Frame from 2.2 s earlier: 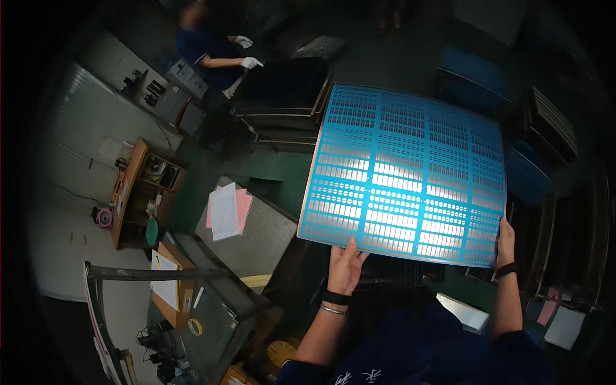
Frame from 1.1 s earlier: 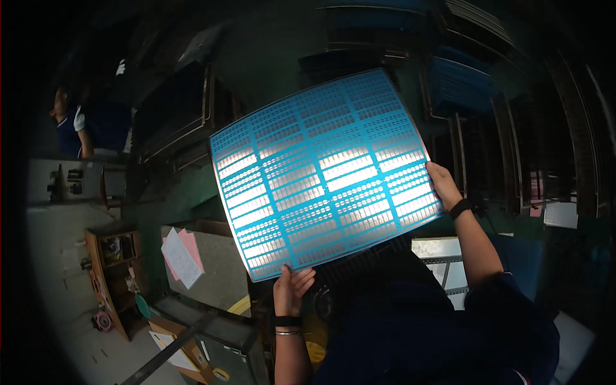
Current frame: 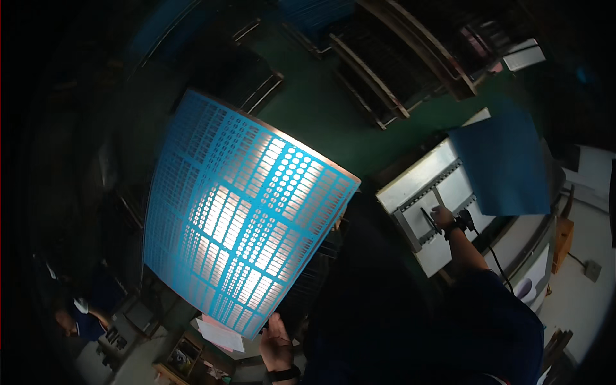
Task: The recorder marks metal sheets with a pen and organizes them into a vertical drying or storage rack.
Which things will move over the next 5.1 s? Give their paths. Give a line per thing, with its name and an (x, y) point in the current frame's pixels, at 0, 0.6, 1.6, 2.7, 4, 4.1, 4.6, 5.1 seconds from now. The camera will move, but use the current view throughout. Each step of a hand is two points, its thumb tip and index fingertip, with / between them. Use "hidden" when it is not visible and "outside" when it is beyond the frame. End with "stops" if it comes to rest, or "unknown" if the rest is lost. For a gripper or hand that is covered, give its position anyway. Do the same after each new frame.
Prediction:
blue patterned metal sheet: (236, 212) (216, 221) stops
black marker pen: (428, 218) (439, 200) (222, 371) (227, 368) (224, 370) stops
left hand: (261, 327)/(270, 314) (286, 321)/(289, 305) (288, 313)/(280, 309) (299, 300)/(277, 301) stops
right hand: (429, 213)/(432, 209) (439, 182)/(443, 178) (235, 326)/(234, 323) (252, 321)/(245, 318) stops

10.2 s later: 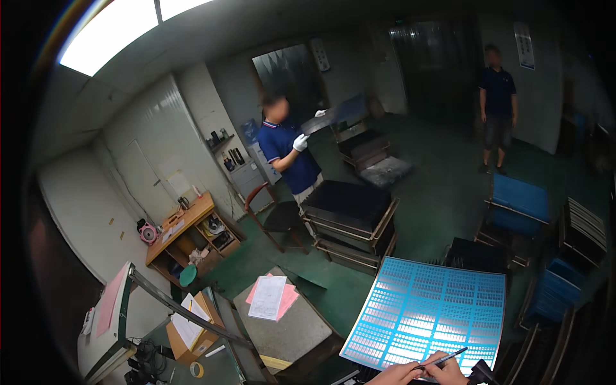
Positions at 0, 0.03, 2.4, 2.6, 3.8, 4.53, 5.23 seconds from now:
blue patterned metal sheet: (433, 318) (433, 318) (433, 318) (433, 318) (433, 318) (432, 321) (424, 306)
black marker pen: (443, 358) (442, 357) outside outside hidden hidden hidden
right hand: (425, 366)/(427, 363) (424, 364)/(426, 362) outside outside (493, 362)/(479, 360) (506, 324)/(500, 321) (518, 308)/(509, 305)

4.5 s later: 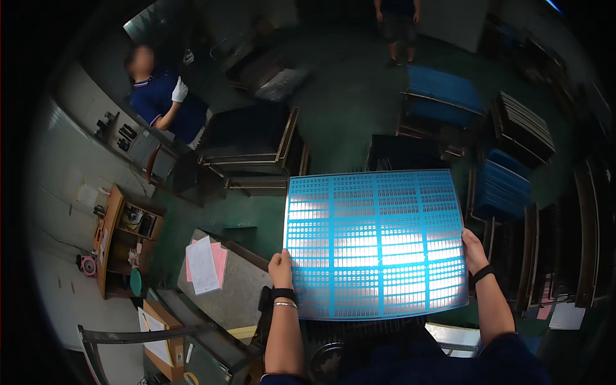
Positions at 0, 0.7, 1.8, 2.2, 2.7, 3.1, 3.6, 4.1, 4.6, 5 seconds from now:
blue patterned metal sheet: (377, 243) (358, 237) (357, 254) (325, 181) (347, 223) (360, 227) (351, 223) (378, 217) (396, 210) (520, 201)
left hand: (283, 248)/(286, 263) (241, 280)/(251, 283) (217, 276)/(242, 255) (305, 319)/(306, 288) (277, 316)/(279, 294) (268, 312)/(274, 295) (278, 328)/(273, 303) (302, 333)/(302, 309) (302, 309)/(303, 284) (335, 233)/(338, 223)
right hand: (464, 230)/(456, 227) (484, 224)/(471, 219) (489, 180)/(474, 181) (452, 217)/(438, 203) (496, 211)/(473, 206) (490, 230)/(472, 218) (482, 221)/(469, 225) (485, 230)/(479, 226) (508, 257)/(501, 248) (588, 277)/(585, 259)

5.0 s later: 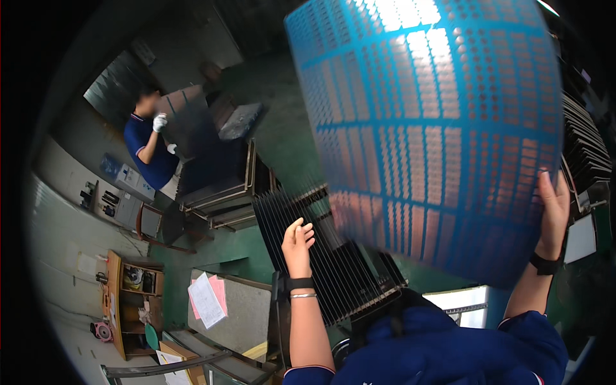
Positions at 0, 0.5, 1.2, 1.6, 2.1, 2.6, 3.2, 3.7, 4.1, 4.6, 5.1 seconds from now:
blue patterned metal sheet: (438, 140) (414, 177) (358, 198) (348, 199) (354, 204) hidden hidden hidden hidden hidden hidden
blue patterned metal sheet: hidden hidden hidden hidden hidden (351, 213) (400, 191) (378, 205) (378, 198) (350, 174) (337, 127)
left hand: (298, 226)/(300, 218) (358, 250)/(350, 237) (357, 253)/(353, 240) (357, 254)/(353, 241) (358, 255)/(356, 239) (362, 250)/(355, 234) (312, 216)/(317, 204) (287, 228)/(291, 217) (276, 233)/(280, 220) (284, 240)/(281, 230) (275, 229)/(273, 221)
right hand: (544, 172)/(535, 160) (482, 208)/(478, 195) (389, 230)/(385, 210) (372, 224)/(367, 207) (365, 262)/(362, 242) (370, 241)/(374, 244) (499, 161)/(484, 162) (475, 161)/(456, 158) (464, 157)/(445, 155) (457, 153)/(449, 160) (463, 133)/(455, 126)

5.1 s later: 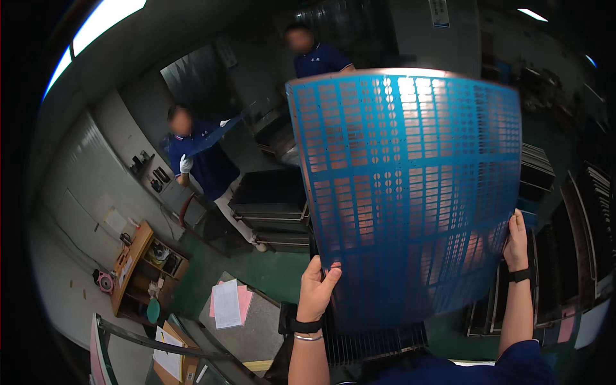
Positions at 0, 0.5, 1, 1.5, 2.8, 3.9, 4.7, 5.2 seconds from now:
blue patterned metal sheet: (412, 193) (420, 247) (423, 246) (426, 256) (406, 237) (445, 216) (414, 259) (400, 262)
left hand: (339, 266)/(338, 259) (325, 244)/(328, 234) (310, 281)/(331, 281) (320, 297)/(333, 298) (324, 317)/(333, 326) (338, 281)/(346, 286) (391, 310)/(388, 294) unknown
right hand: (512, 216)/(506, 208) (515, 204)/(501, 189) (500, 217)/(485, 207) (489, 216)/(474, 208) (489, 240)/(480, 233) (534, 235)/(527, 224) (431, 287)/(431, 269) (411, 278)/(410, 262)

